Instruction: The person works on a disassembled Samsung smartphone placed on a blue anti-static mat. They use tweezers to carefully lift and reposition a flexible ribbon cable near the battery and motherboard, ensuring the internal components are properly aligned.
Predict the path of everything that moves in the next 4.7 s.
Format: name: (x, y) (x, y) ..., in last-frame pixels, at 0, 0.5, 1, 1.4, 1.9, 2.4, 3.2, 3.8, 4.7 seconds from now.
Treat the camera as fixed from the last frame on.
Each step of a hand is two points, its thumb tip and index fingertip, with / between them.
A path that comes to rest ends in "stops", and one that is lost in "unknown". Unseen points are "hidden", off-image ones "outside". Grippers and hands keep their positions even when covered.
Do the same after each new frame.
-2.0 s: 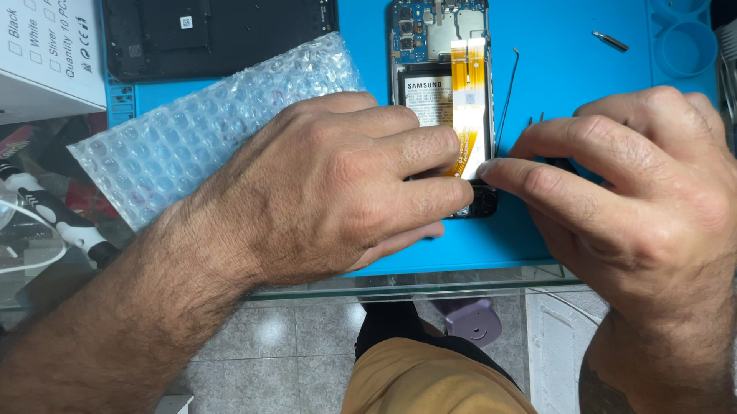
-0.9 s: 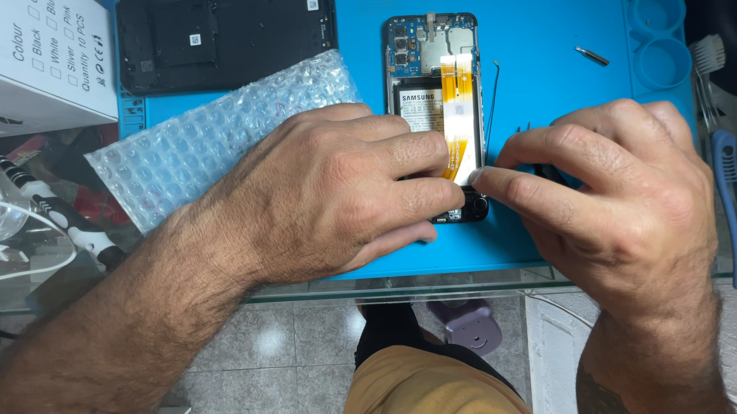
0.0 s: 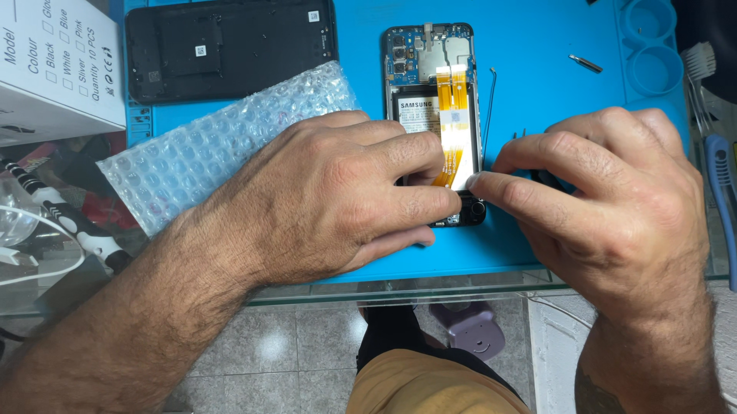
opened Samsung smartphone: (433, 124) (433, 123) (434, 123) (432, 126) (420, 126) (416, 123) (412, 122) stops
orange flexible ribbon cable: (455, 125) (454, 124) (455, 124) (452, 126) (441, 124) (431, 115) (429, 116) (424, 114) (421, 115)
left hand: (431, 234)/(447, 203) (437, 222)/(442, 203) (435, 225)/(445, 202) (428, 241)/(443, 198) (425, 246)/(429, 197) (433, 226)/(425, 208) (429, 233)/(418, 209) (430, 230)/(411, 213) (426, 220)/(410, 216)
right hand: (501, 172)/(481, 180) (500, 169)/(480, 179) (498, 169)/(478, 179) (498, 170)/(480, 175) (465, 228)/(467, 217) (468, 216)/(461, 219) (465, 215)/(459, 212) stops

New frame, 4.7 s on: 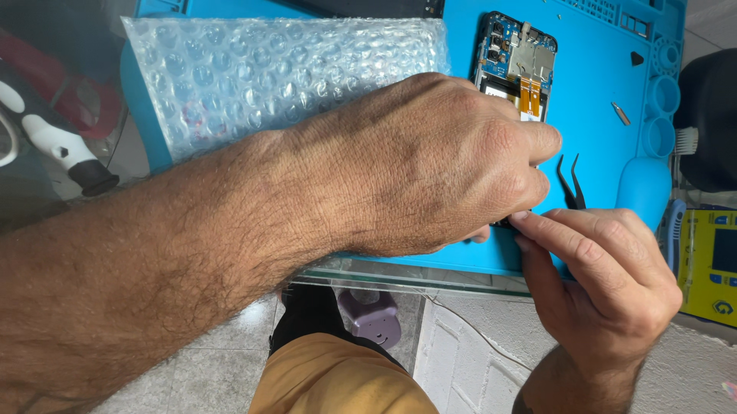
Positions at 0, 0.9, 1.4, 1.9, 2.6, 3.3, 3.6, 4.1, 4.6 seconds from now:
opened Samsung smartphone: (509, 115) (507, 115) (504, 116) (504, 117) (505, 118) (504, 115) (499, 118) (489, 127) (505, 128)
orange flexible ribbon cable: (530, 114) (529, 114) (539, 116) (529, 116) (535, 118) (530, 115) (513, 123) (494, 142) (507, 149)
left hand: (490, 219)/(480, 210) (491, 231)/(479, 209) (485, 228)/(499, 201) (482, 222)/(496, 200) (481, 232)/(488, 206) (478, 235)/(488, 195) (469, 240)/(474, 191) (470, 195)/(473, 216) (494, 168)/(469, 192)
right hand: (525, 219)/(523, 218) (528, 219)/(518, 222) (530, 218)/(517, 220) (534, 217)/(517, 219) (534, 219)/(514, 217) (521, 222)/(547, 230) (551, 212)/(575, 215) (635, 144)/(623, 110) (625, 95)/(599, 59)

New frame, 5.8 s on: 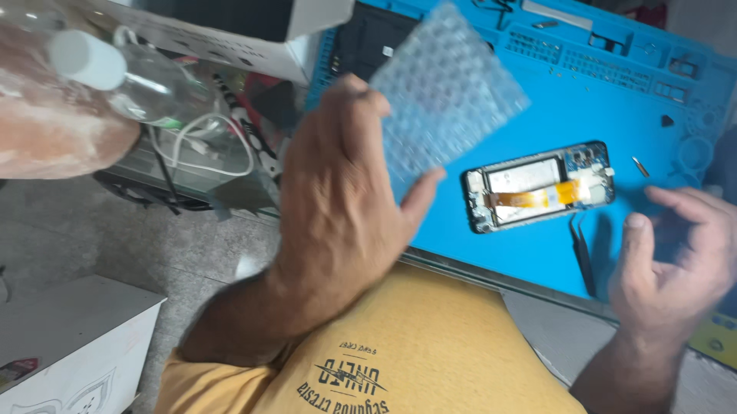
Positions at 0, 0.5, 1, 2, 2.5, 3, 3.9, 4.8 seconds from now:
orange flexible ribbon cable: (539, 198) (539, 198) (539, 198) (539, 198) (547, 188) (549, 188) (547, 187) (556, 186)
bubble wrap pouch: (428, 101) hidden hidden (248, 64) (248, 64) (248, 64) hidden hidden
right hand: (642, 214)/(654, 196) (624, 216)/(637, 197) (635, 214)/(658, 195) (522, 203)/(529, 202) (514, 195)/(524, 189) (516, 194)/(524, 190) (518, 193)/(525, 189) (518, 196)/(525, 195)

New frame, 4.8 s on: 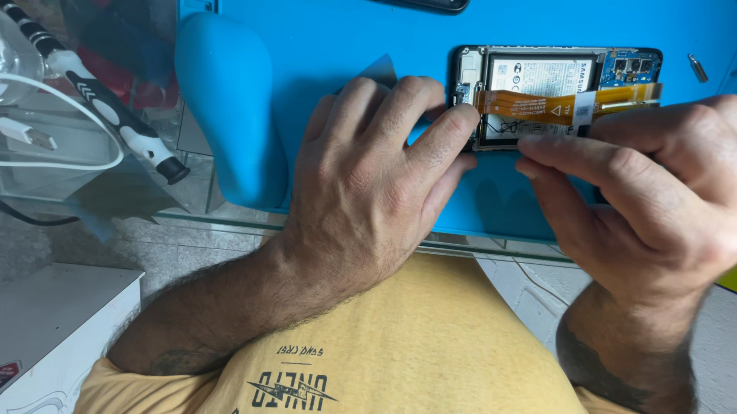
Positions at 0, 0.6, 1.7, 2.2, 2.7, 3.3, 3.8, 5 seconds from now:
orange flexible ribbon cable: (564, 109) (542, 100) hidden (517, 87) (550, 92) (546, 84) (542, 101) (535, 106)
left hand: (473, 151)/(466, 118) (468, 168)/(451, 106) (455, 137)/(422, 118) (451, 142)/(421, 128) (467, 162)/(463, 124) (469, 158)/(480, 117) (468, 156)/(477, 116) (471, 156)/(479, 123)
right hand: (521, 141)/(532, 139) (506, 127)/(491, 113) (468, 128)/(478, 99) (502, 75)/(491, 79) (668, 112)/(671, 95) (633, 86)/(645, 52) (628, 50)/(628, 46) (557, 158)/(589, 118)

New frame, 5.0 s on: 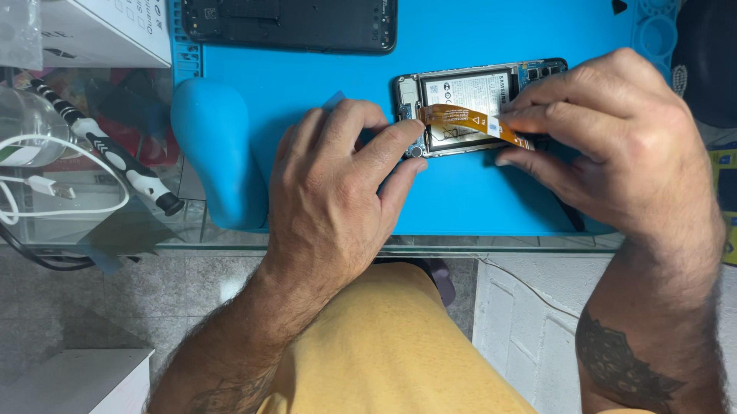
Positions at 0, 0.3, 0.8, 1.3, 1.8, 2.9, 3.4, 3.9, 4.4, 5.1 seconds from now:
orange flexible ribbon cable: (481, 122) (476, 125) (478, 124) (485, 117) (483, 106) (484, 118) (482, 115) stops
left hand: (422, 162)/(416, 130) (423, 164)/(414, 126) (428, 166)/(415, 128) (424, 167)/(414, 126) (428, 163)/(415, 122) (428, 167)/(413, 124) (428, 175)/(412, 138) stops
right hand: (496, 154)/(511, 117) (490, 133)/(511, 141) (487, 134)/(513, 142) (504, 178)/(489, 163) (460, 139)/(465, 138) (446, 160)/(454, 142) (443, 161)/(436, 137) (442, 158)/(430, 138) (443, 159)/(437, 142) (445, 161)/(434, 136)

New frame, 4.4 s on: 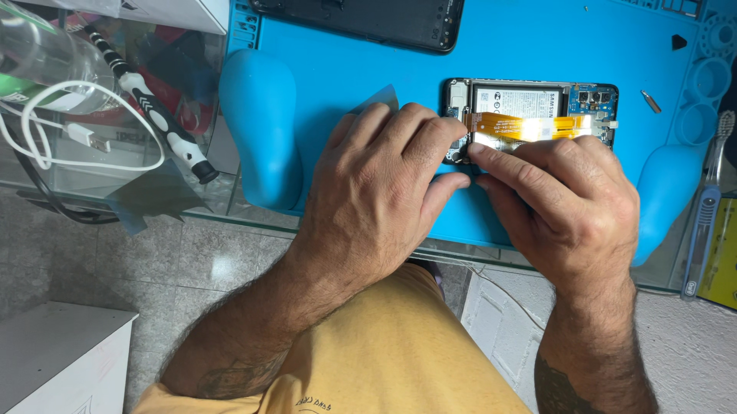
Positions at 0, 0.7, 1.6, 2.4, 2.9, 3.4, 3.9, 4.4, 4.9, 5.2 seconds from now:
opened Samsung smartphone: (530, 124) (532, 124) (531, 122) (537, 123) (541, 119) (543, 117) (540, 117) (538, 115) stops
orange flexible ribbon cable: (532, 128) (530, 127) (530, 124) (535, 126) (549, 124) (546, 124) (542, 124) stops
left hand: (465, 181)/(455, 136) (466, 180)/(467, 124) (467, 172)/(457, 141) (454, 141)/(456, 161) (471, 118)/(463, 140) (467, 117)/(463, 132) (467, 126)/(474, 118) (462, 144)/(465, 129) (465, 146)/(461, 121) (463, 158)/(460, 125)
right hand: (483, 167)/(481, 148) (485, 169)/(479, 141) (486, 169)/(475, 141) (482, 173)/(482, 139) (500, 160)/(510, 161) (498, 155)/(500, 156) (508, 156)/(502, 154) (497, 155)/(496, 154) stops

